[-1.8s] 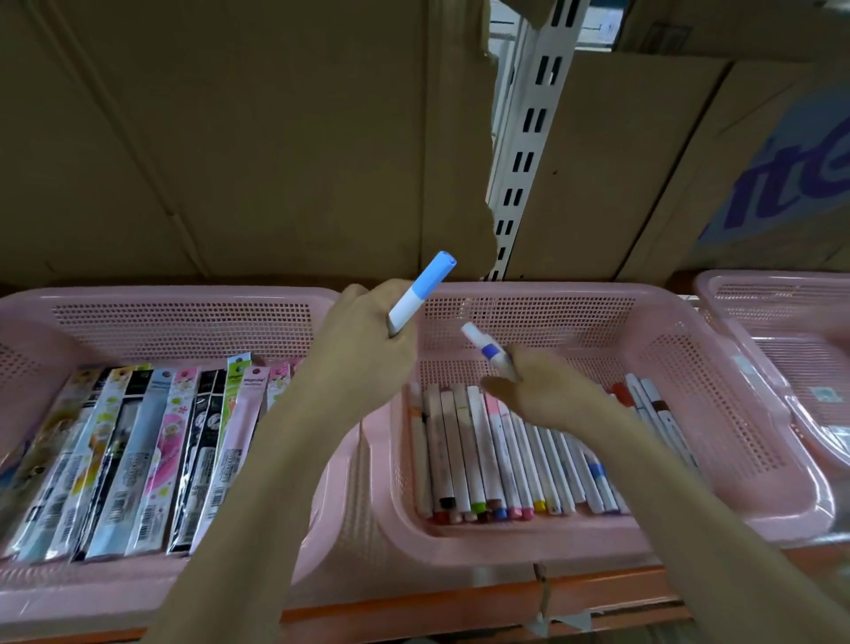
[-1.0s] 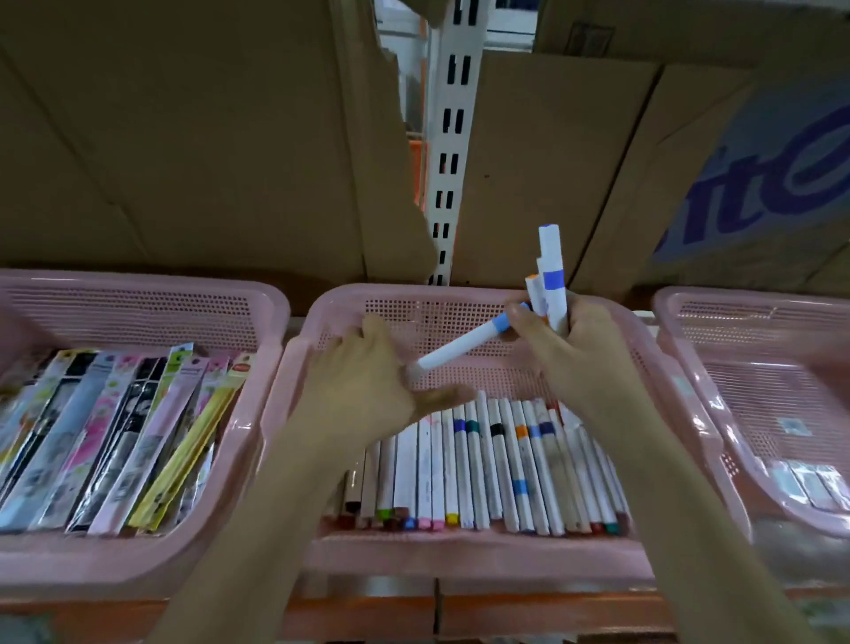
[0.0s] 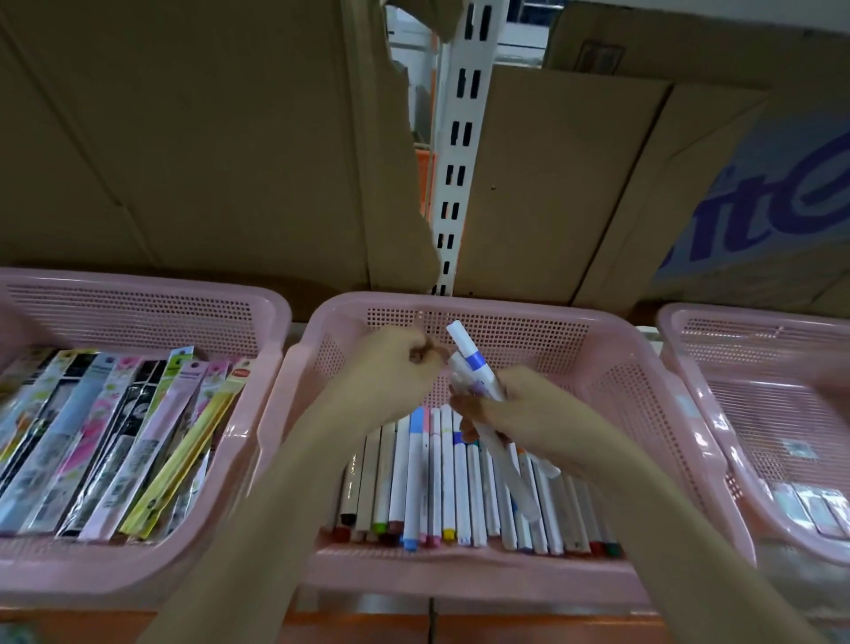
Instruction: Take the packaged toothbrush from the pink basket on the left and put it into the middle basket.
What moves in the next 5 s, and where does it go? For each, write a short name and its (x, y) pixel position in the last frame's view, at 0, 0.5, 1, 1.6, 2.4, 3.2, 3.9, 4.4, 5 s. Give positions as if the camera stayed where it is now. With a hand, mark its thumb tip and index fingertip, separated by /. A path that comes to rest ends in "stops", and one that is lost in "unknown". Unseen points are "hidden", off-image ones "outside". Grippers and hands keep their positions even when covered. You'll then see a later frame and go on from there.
white marker with purple band: (493, 386) (454, 396) (479, 402) (488, 415) (457, 473) stops
white marker with orange band: (494, 445) (476, 451) (431, 469) stops
small eraser in red sleeve: hidden hidden hidden hidden (439, 392) outside outside hidden hidden
left hand: (441, 343)/(453, 355) (385, 357)/(391, 357) (395, 373)/(401, 369) (398, 399)/(402, 339) (470, 398)/(454, 332) outside outside (727, 419)/(697, 402) outside
right hand: (447, 392)/(460, 420) (424, 404)/(433, 423) (461, 396)/(473, 419) (476, 390)/(489, 421) (583, 417)/(579, 417) outside outside outside (351, 590)/(361, 568)

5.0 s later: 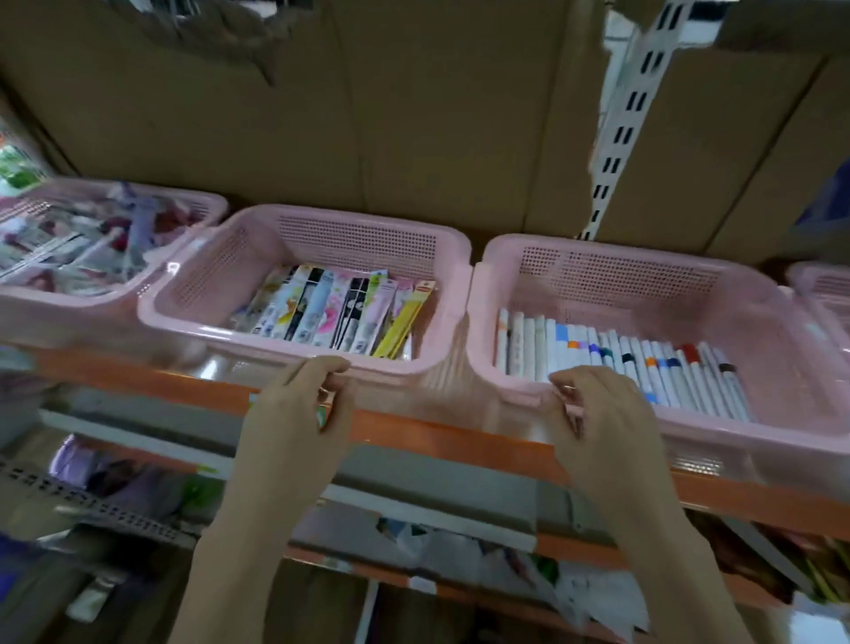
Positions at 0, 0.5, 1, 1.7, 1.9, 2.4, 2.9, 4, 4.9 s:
handful of red and white erasers: hidden hidden hidden hidden hidden (135, 232) (146, 246) (136, 245) (127, 256)
left hand: (347, 389)/(350, 369) (208, 298)/(214, 280) (73, 249)/(82, 238) (42, 268)/(66, 233) (54, 277)/(81, 237) (55, 251)/(74, 218) (114, 247)/(106, 208) (97, 252)/(70, 219) (77, 247)/(53, 229)
right hand: (549, 398)/(552, 390) (333, 280)/(340, 277) (136, 251)/(150, 251) (50, 294)/(94, 263) (56, 292)/(97, 272) (126, 235)/(132, 220) (130, 250)/(161, 232) (127, 246)/(135, 247) (108, 258)/(125, 255)

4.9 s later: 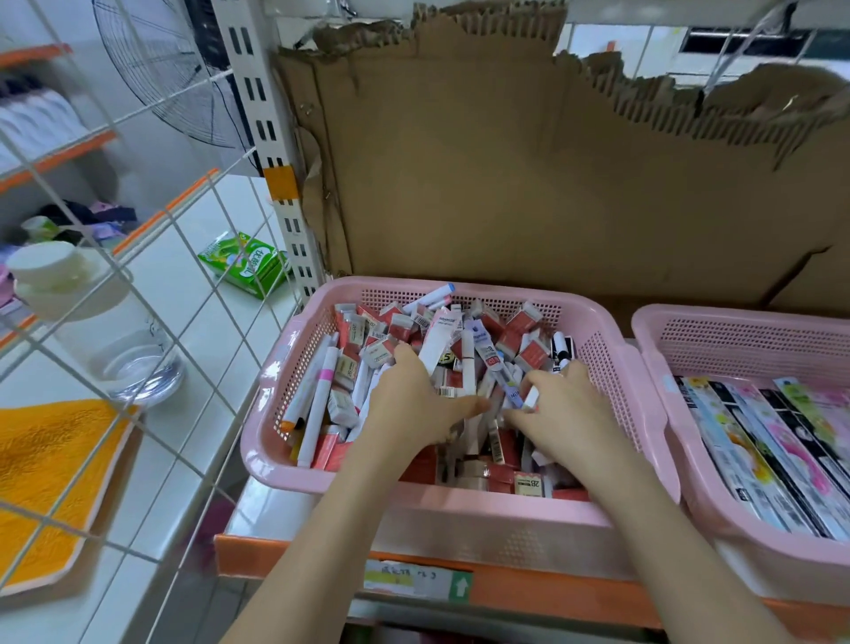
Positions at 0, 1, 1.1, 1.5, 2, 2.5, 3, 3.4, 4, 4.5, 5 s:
lavender toothbrush packet: (494, 363) (561, 348) (564, 352) (497, 400) (663, 376) outside (770, 468) outside stops
white toothbrush packet: (433, 348) (522, 325) (527, 324) (456, 315) (616, 279) (815, 343) (723, 391) (781, 363) (818, 391) outside outside
pink toothbrush packet: hidden (577, 302) (590, 303) (505, 301) (714, 264) outside hidden hidden hidden (769, 313) outside
handful of red and white erasers: (531, 397) (606, 390) (601, 395) (560, 397) (760, 333) outside outside outside outside outside outside
left hand: (490, 396)/(426, 366) (575, 335)/(559, 355) (580, 344)/(573, 354) (502, 322)/(489, 355) (662, 302)/(649, 326) outside/(843, 390) (760, 416)/(721, 393) (826, 383)/(788, 382) (840, 384)/(831, 373) (728, 340)/(703, 331) outside
right hand: (501, 400)/(516, 392) (561, 387)/(585, 361) (550, 399)/(574, 368) (519, 407)/(534, 394) (694, 337)/(723, 336) outside outside outside outside outside outside

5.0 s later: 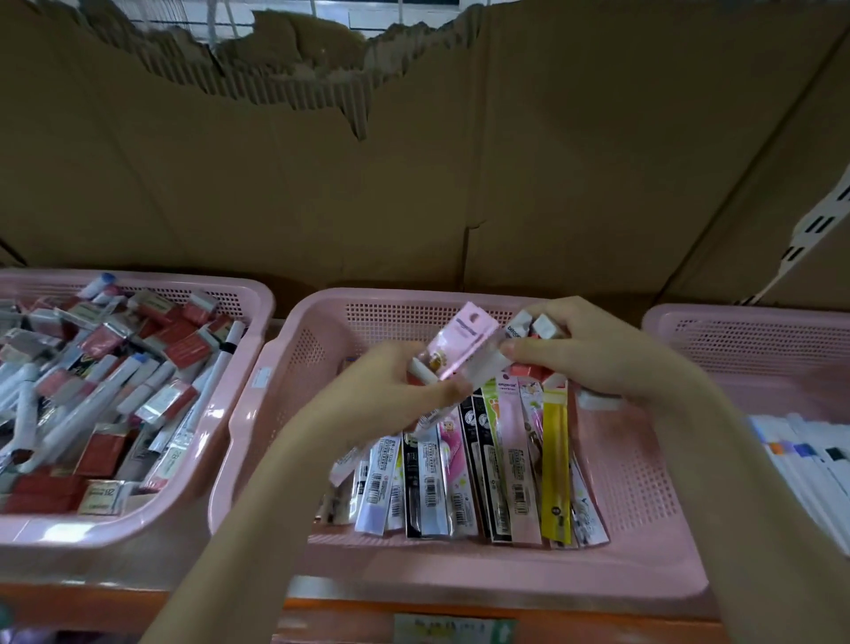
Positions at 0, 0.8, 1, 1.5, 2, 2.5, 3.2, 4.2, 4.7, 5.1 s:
white toothbrush packet: (475, 372) (458, 467) stops
pink toothbrush packet: (432, 369) (451, 381) (446, 393) (411, 421) (402, 448) (402, 475) stops
handful of red and white erasers: (542, 335) (543, 364) (525, 354) (502, 342) (526, 373) (636, 389) outside outside outside outside
small eraser in red sleeve: (421, 372) (445, 388) (437, 390) (402, 362) hidden hidden outside outside outside outside
left hand: (470, 385)/(453, 394) (471, 392)/(448, 387) (474, 398)/(460, 403) (447, 376)/(438, 392) (390, 400)/(383, 410) (488, 343)/(486, 335) outside outside outside outside
right hand: (498, 344)/(497, 355) (495, 351)/(514, 384) (482, 352)/(509, 376) (459, 341)/(475, 363) (489, 366)/(497, 379) (587, 366)/(592, 380) outside outside outside outside

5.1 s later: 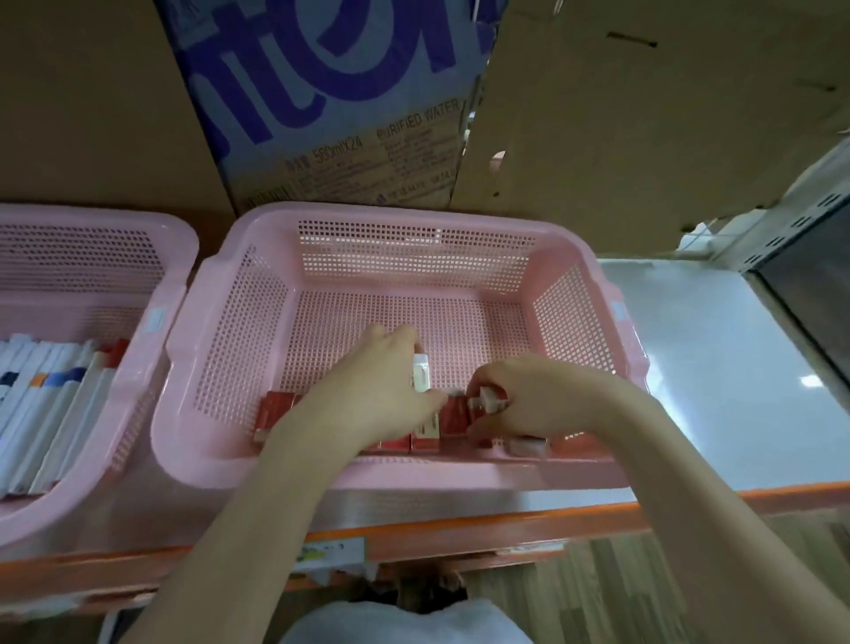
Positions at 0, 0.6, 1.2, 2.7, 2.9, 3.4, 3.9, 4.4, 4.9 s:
handful of red and white erasers: (483, 405) (520, 379) (530, 398) (288, 349) (286, 372) (283, 377) hidden hidden hidden
small eraser in red sleeve: (421, 373) (481, 395) (482, 424) hidden hidden hidden hidden hidden hidden
left hand: (454, 389)/(426, 346) (482, 401)/(477, 398) (466, 404)/(481, 381) (199, 341)/(198, 283) (192, 341)/(195, 292) (182, 334)/(184, 298) outside outside outside
right hand: (469, 433)/(474, 408) (534, 371)/(531, 377) (540, 390)/(533, 398) (257, 316)/(289, 336) (274, 347)/(296, 357) (290, 372)/(286, 351) outside outside outside

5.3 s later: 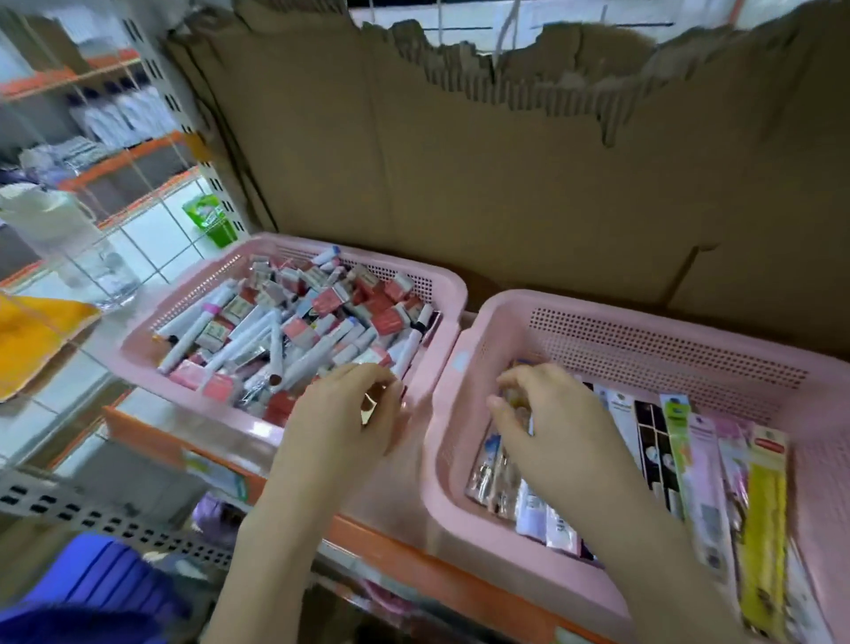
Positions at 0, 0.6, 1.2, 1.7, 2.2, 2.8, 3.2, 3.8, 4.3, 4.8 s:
bunch of white markers with pink tip: hidden hidden hidden hidden (267, 317) (264, 318) (260, 320) (256, 285) (253, 288) (255, 274)
bunch of white markers with blue tip: hidden (313, 346) (313, 346) (313, 346) (345, 347) (356, 344) (354, 342) (365, 338) (348, 335) (332, 315)
left hand: (395, 383)/(400, 387) (202, 306)/(206, 308) (257, 321)/(257, 288) (249, 310)/(232, 287) (283, 342)/(271, 312) (269, 348)/(264, 303) (265, 354)/(259, 309) (283, 318)/(261, 308) (273, 302)/(252, 301) (270, 283)/(264, 306)
right hand: (492, 388)/(491, 378) (330, 346)/(367, 331) (303, 334)/(370, 314) (272, 336)/(372, 329) (323, 335)/(367, 350) (347, 356)/(365, 351) (309, 339)/(395, 328) (360, 350)/(371, 363) (343, 354)/(350, 356) (328, 346)/(330, 350)

